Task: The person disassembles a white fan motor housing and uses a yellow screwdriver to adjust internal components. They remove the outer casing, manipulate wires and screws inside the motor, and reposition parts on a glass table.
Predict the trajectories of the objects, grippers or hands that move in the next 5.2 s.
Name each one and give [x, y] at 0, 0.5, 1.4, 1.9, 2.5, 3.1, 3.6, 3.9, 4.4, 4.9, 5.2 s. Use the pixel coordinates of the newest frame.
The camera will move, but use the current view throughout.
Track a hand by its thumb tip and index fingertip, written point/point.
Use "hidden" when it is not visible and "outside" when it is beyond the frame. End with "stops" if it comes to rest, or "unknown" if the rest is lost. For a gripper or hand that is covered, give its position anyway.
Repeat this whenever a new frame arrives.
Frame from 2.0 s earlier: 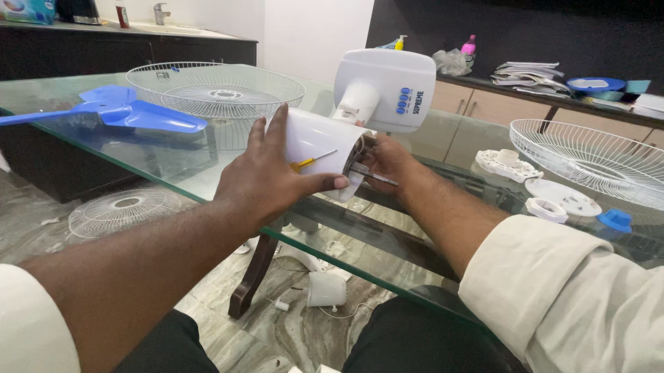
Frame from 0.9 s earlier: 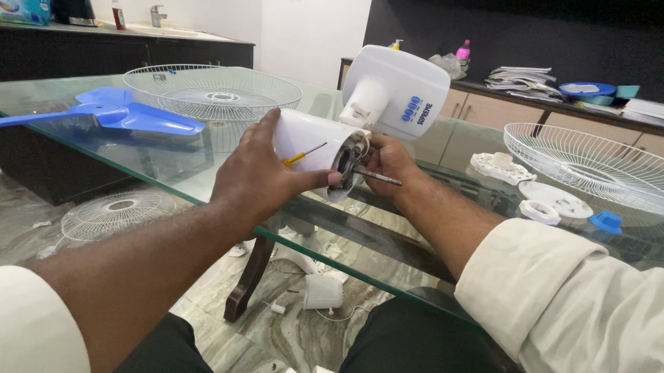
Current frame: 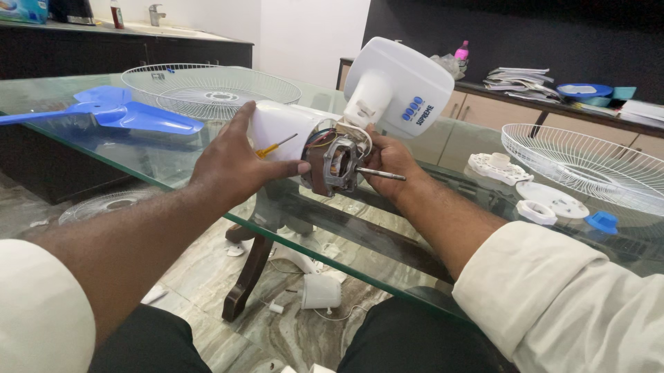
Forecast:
white plastic motor cover: [284, 133] [269, 125] [194, 38] [201, 68] [202, 78] stops
yellow screwdriver: [272, 148] [258, 136] [177, 31] [188, 42] [244, 107] [254, 118] [258, 120] [265, 121] [268, 127] [275, 131] [271, 126]
metal fan motor: [333, 162] [325, 159] [321, 163] [321, 167] [327, 166] [322, 159] [321, 161] [326, 159] [345, 160] [373, 161] [405, 165]
white fan stand with base: [387, 91] [392, 91] [373, 100] [372, 98] [366, 97] [364, 91] [362, 91] [362, 91] [355, 88] stops
left hand: [309, 171]/[246, 106] [295, 162]/[233, 99] [218, 64]/[151, 11] [218, 72]/[159, 48] [266, 128]/[253, 122] [278, 130]/[273, 140] [279, 130]/[284, 126] [285, 133]/[287, 130] [291, 143]/[286, 146] [292, 154]/[286, 151] [290, 153]/[285, 148]
right hand: [372, 126]/[359, 129] [372, 127]/[358, 128] [362, 131]/[351, 137] [361, 132]/[350, 140] [363, 132]/[348, 144] [376, 130]/[379, 131] [354, 185]/[369, 123] [364, 183]/[369, 139] [383, 177]/[382, 171] [417, 173]/[409, 166] [451, 171]/[444, 167]

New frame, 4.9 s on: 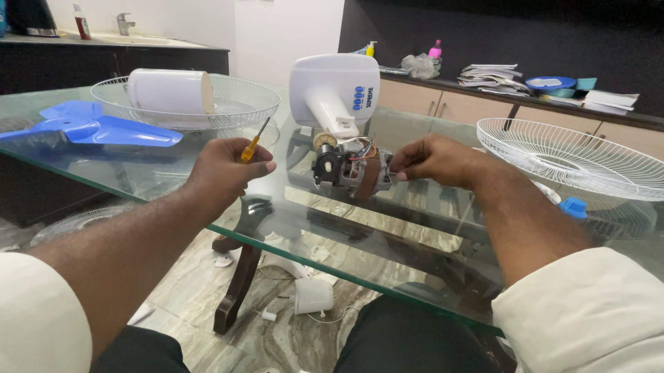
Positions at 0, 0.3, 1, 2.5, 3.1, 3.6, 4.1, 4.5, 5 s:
yellow screwdriver: [253, 144] [248, 139] [296, 161] [292, 180] [313, 154] [323, 141] [340, 140] [435, 120] [409, 145]
metal fan motor: [354, 169] [386, 171] [380, 167] [380, 167] [380, 167] [380, 167] [380, 167] [380, 167] [373, 183]
white fan stand with base: [330, 98] [331, 99] [321, 109] [321, 109] [321, 109] [321, 109] [321, 109] [321, 109] [326, 116]
left hand: [272, 167]/[266, 163] [270, 166]/[264, 160] [296, 172]/[297, 161] [128, 119]/[105, 108] [226, 148]/[220, 116] [221, 146]/[209, 117] [197, 125]/[188, 123] [269, 155]/[260, 147] [353, 171]/[346, 165]
right hand: [398, 178]/[390, 171] [431, 174]/[424, 170] [285, 189]/[277, 143] [308, 195]/[302, 168] [332, 169]/[323, 138] [333, 147]/[336, 129] [342, 148]/[350, 133] [407, 109]/[407, 109] [384, 147]/[401, 165]

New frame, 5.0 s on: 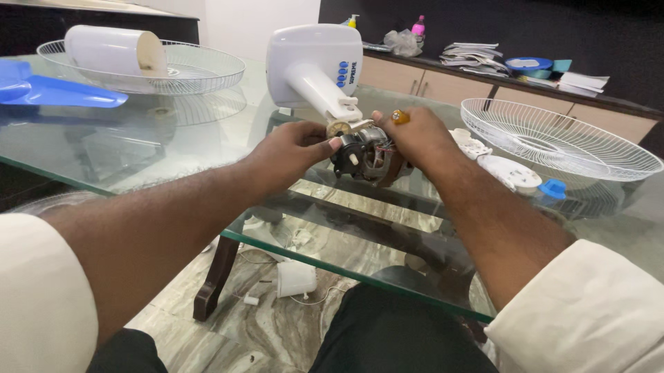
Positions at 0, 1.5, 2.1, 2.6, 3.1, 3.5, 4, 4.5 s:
yellow screwdriver: [399, 117] [412, 106] [427, 94] [413, 93] [407, 95] [367, 83] [387, 86] [400, 80]
metal fan motor: [366, 154] [385, 150] [372, 141] [372, 141] [372, 141] [372, 141] [372, 141] [378, 140]
white fan stand with base: [310, 76] [211, 79] [187, 76] [184, 73] [189, 79] [189, 77] [189, 80] [185, 73]
left hand: [339, 144]/[331, 138] [289, 139]/[269, 94] [238, 112]/[241, 118] [193, 84]/[205, 99] [211, 99]/[226, 115] [247, 110]/[252, 124] [302, 119]/[299, 127] [363, 155]/[367, 114]
right hand: [373, 118]/[389, 139] [392, 92]/[389, 110] [438, 69]/[399, 89] [389, 87]/[391, 83] [391, 89]/[400, 87] [371, 94]/[366, 78] [393, 97]/[398, 88] [402, 91]/[404, 88]

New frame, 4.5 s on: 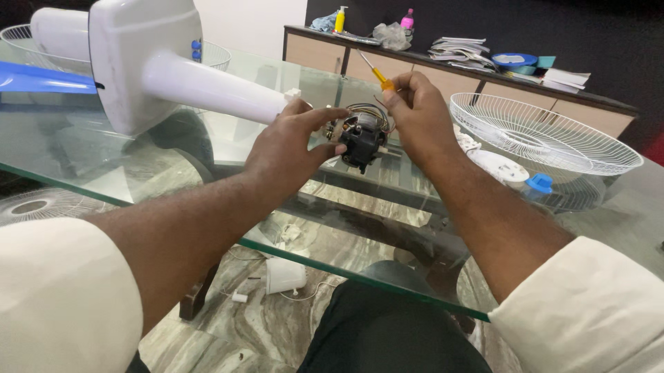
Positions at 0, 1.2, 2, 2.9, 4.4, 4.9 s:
yellow screwdriver: [382, 79] [372, 135] stops
left hand: [346, 152]/[349, 111] [339, 143]/[338, 113] [333, 137]/[330, 115] stops
right hand: [384, 89]/[386, 87] [365, 156]/[379, 157] [368, 149]/[374, 156] [364, 152]/[368, 153] [351, 142]/[365, 162] [358, 143]/[369, 158]

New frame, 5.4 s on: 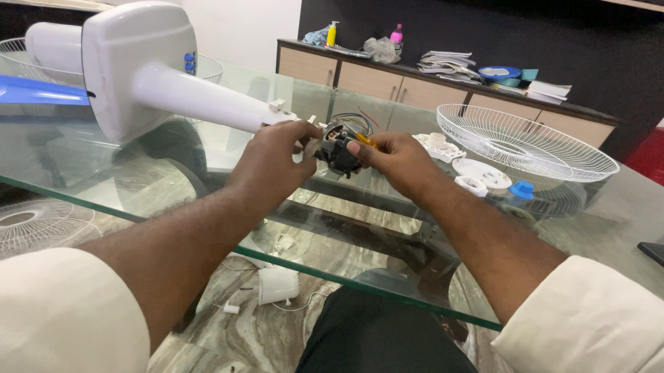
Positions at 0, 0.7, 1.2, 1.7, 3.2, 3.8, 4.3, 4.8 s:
yellow screwdriver: [361, 137] [358, 142] [412, 129] [394, 137] [393, 133] [390, 131] stops
metal fan motor: [344, 147] [345, 148] [345, 150] [345, 153] [343, 158] [341, 158] [337, 159] [331, 164]
white fan stand with base: [155, 83] [155, 83] [160, 85] [168, 84] [201, 65] [202, 72] [210, 74] [217, 77]
left hand: [312, 161]/[317, 139] [319, 164]/[309, 154] [237, 111]/[221, 135] [246, 111]/[249, 125] [256, 88]/[256, 109] [253, 90]/[257, 110] [266, 96]/[275, 112] [260, 95]/[273, 111]
right hand: [351, 147]/[360, 165] [348, 150]/[361, 169] [389, 119]/[378, 131] [373, 123]/[361, 132] [372, 132]/[356, 130] [367, 130]/[352, 130] [363, 129]/[354, 134] [367, 135]/[355, 138]

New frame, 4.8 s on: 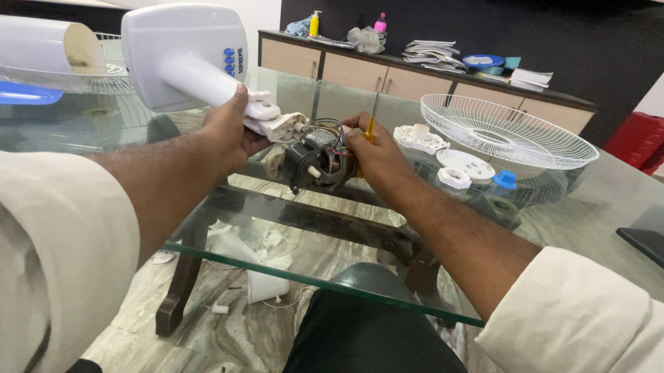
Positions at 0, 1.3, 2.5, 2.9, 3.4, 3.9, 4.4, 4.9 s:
white fan stand with base: [192, 69] [204, 64] [204, 62] [202, 67] [209, 68] [189, 40] [127, 43] [104, 54]
left hand: [241, 88]/[255, 105] [235, 88]/[236, 105] [248, 142]/[257, 118] [219, 121]/[201, 103] [211, 118]/[191, 124] [187, 89]/[177, 95] [119, 84]/[99, 91] [106, 98]/[88, 106]

